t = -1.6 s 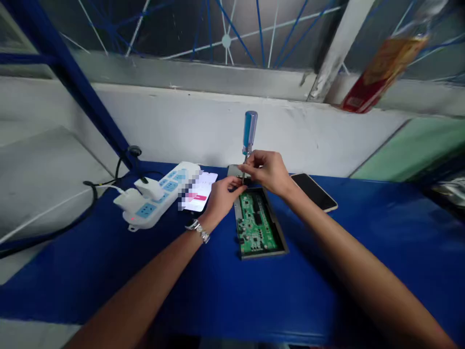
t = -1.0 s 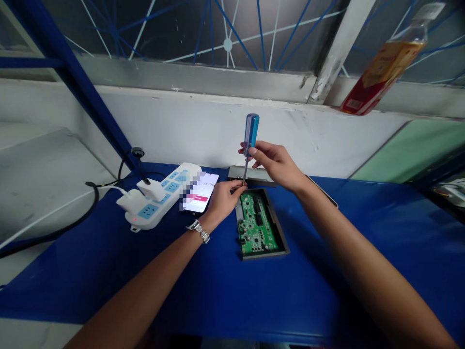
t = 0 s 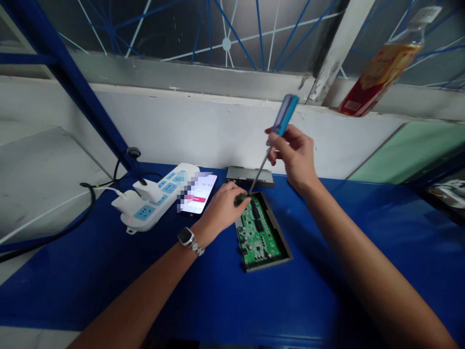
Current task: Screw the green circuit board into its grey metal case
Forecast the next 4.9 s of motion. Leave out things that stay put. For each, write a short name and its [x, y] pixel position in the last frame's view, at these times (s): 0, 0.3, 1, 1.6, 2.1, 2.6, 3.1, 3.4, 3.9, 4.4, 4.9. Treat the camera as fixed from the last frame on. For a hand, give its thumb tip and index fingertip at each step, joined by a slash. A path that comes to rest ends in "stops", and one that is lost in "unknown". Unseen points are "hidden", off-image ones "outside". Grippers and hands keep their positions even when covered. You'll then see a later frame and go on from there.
blue-handled screwdriver: [272, 142] [306, 140] [289, 151] [259, 156] [271, 152] [281, 149] [279, 149] [280, 147] [284, 143] [280, 150] [276, 153]
grey metal case with green circuit board: [261, 232] [273, 270] [248, 225] stops
left hand: [249, 198]/[248, 196] [278, 233]/[272, 214] [240, 206]/[231, 216] [217, 188]/[221, 190] [226, 193]/[225, 190] [227, 188]/[228, 190] [226, 190]/[227, 194] [227, 191]/[227, 196] [234, 191]/[234, 196] [241, 196]/[246, 186] [241, 197]/[246, 191]
right hand: [269, 135]/[268, 136] [310, 122]/[305, 121] [293, 139]/[308, 129] [255, 159]/[266, 137] [270, 147]/[286, 129] [285, 141]/[300, 126] [279, 144]/[294, 123] [282, 145]/[296, 117] [278, 147]/[269, 140] [275, 153]/[278, 157] [270, 156]/[272, 160]

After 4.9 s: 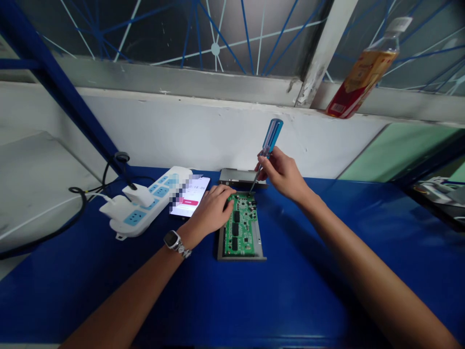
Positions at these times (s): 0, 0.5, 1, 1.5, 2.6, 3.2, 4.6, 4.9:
left hand: [233, 200]/[238, 193] [239, 195]/[242, 189] [259, 186]/[254, 189] [254, 187]/[259, 190] [253, 189]/[259, 189] [255, 188]/[255, 189] [253, 189]/[261, 188] [255, 189]/[261, 188]
right hand: [258, 159]/[261, 162] [252, 173]/[252, 177] [252, 172]/[260, 177] [255, 173]/[250, 173] [256, 171]/[254, 173] [250, 171]/[256, 172] [257, 163]/[267, 165] [255, 163]/[253, 160]

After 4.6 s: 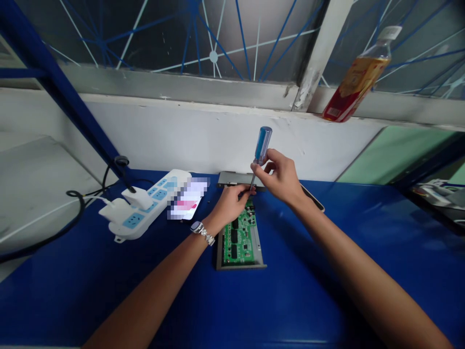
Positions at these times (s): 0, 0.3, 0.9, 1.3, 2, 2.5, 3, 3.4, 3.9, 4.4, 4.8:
blue-handled screwdriver: [257, 163] [258, 163] [256, 163] [258, 161] [244, 175] [257, 165] [265, 161] [264, 160] [267, 156] [242, 161] [239, 162]
left hand: [250, 192]/[258, 191] [252, 191]/[258, 191] [251, 192]/[254, 191] [249, 188]/[252, 189] [202, 164]/[214, 174] [219, 195]/[221, 187] [223, 194]/[224, 194] [223, 196]/[225, 196] [229, 197]/[231, 199] [234, 198]/[235, 201] [234, 199]/[235, 202]
right hand: [253, 166]/[262, 169] [250, 166]/[249, 163] [249, 166]/[251, 162] [252, 163]/[253, 158] [242, 170]/[244, 172] [256, 158]/[259, 161] [265, 153]/[269, 156] [263, 151]/[267, 156] [260, 150]/[267, 153] [234, 157]/[244, 163] [232, 160]/[244, 166]

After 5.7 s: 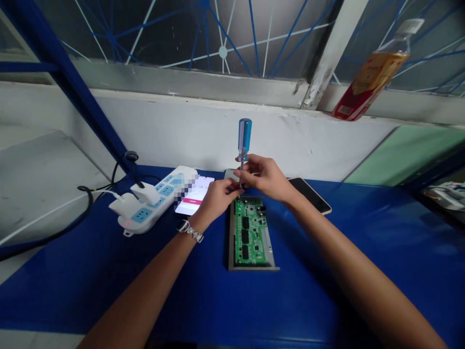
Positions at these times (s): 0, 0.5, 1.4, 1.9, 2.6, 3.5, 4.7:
blue-handled screwdriver: [242, 158] [242, 159] [244, 160] [245, 160] [242, 159] [245, 158] [323, 208]
left hand: [244, 190]/[242, 191] [246, 191]/[243, 186] [247, 189]/[241, 189] [244, 191]/[248, 189] [244, 190]/[243, 190] [242, 189]/[249, 188] [243, 205]/[236, 201]
right hand: [236, 174]/[236, 167] [239, 178]/[245, 177] [237, 173]/[247, 177] [239, 174]/[240, 180] [243, 173]/[237, 176] [243, 162]/[238, 161] [316, 187]/[324, 176]

